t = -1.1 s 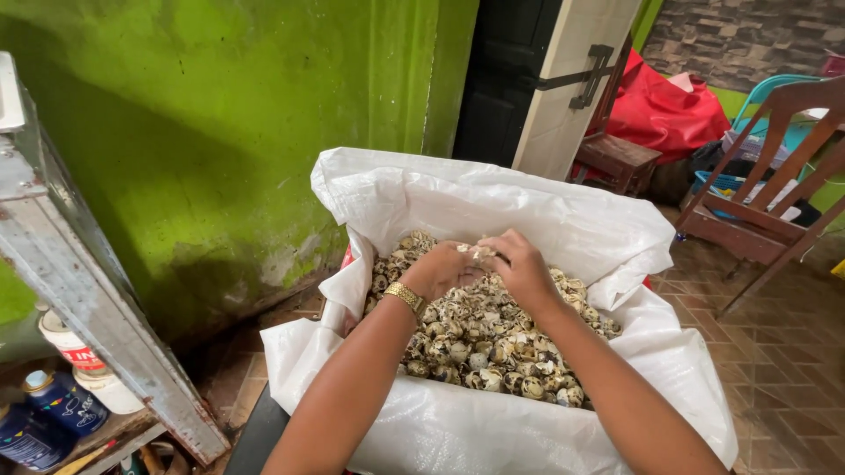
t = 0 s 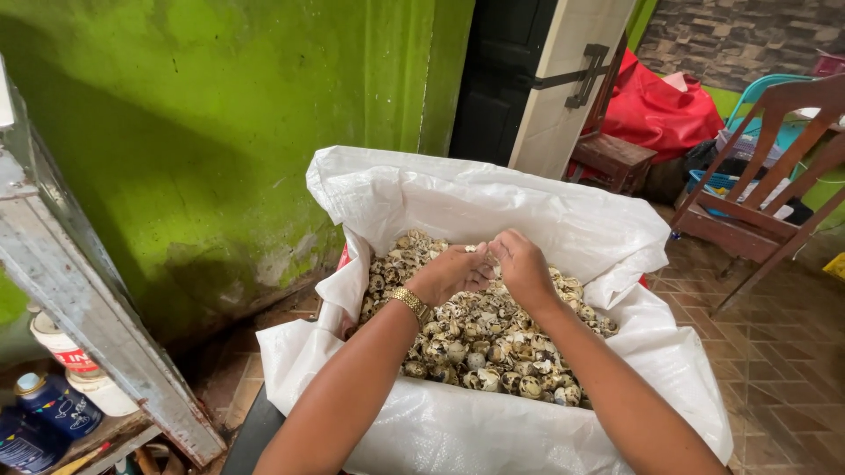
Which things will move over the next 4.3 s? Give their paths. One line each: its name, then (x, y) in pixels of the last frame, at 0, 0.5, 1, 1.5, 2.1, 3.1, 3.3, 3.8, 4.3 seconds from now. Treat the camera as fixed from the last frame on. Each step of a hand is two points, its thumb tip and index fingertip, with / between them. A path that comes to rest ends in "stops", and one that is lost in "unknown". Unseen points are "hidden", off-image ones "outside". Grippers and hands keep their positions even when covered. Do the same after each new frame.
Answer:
left hand: (490, 244)/(496, 260) (486, 245)/(486, 257) (479, 239)/(477, 254) (493, 246)/(491, 262) (483, 257)/(485, 256) (483, 242)/(483, 254) (481, 235)/(487, 251) (490, 243)/(492, 266) (484, 246)/(486, 257)
right hand: (489, 244)/(493, 253) (486, 255)/(488, 249) (477, 258)/(476, 243) (500, 253)/(494, 260) (488, 249)/(488, 245) (471, 258)/(476, 242) (484, 255)/(487, 246) (491, 247)/(501, 262) (501, 242)/(493, 239)

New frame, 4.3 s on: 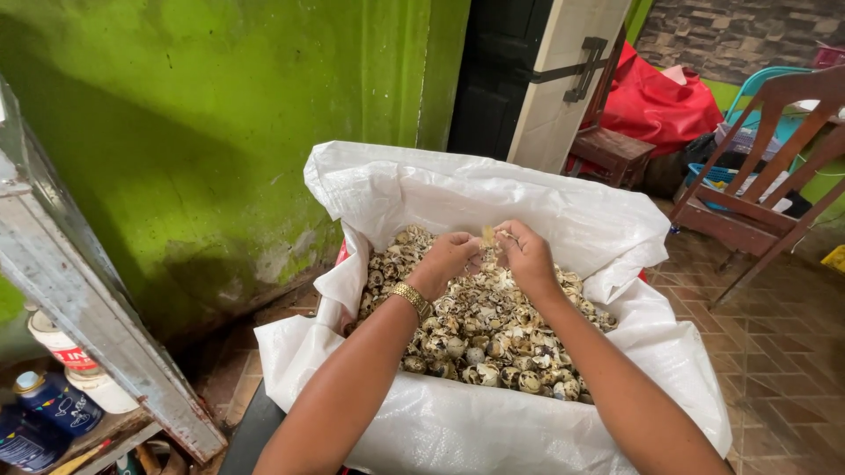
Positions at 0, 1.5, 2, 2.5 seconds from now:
left hand: (483, 241)/(485, 252) (483, 240)/(486, 243) (436, 243)/(438, 247) (441, 259)/(440, 266)
right hand: (500, 237)/(492, 233) (485, 243)/(485, 241) (453, 282)/(446, 267) (450, 303)/(463, 305)

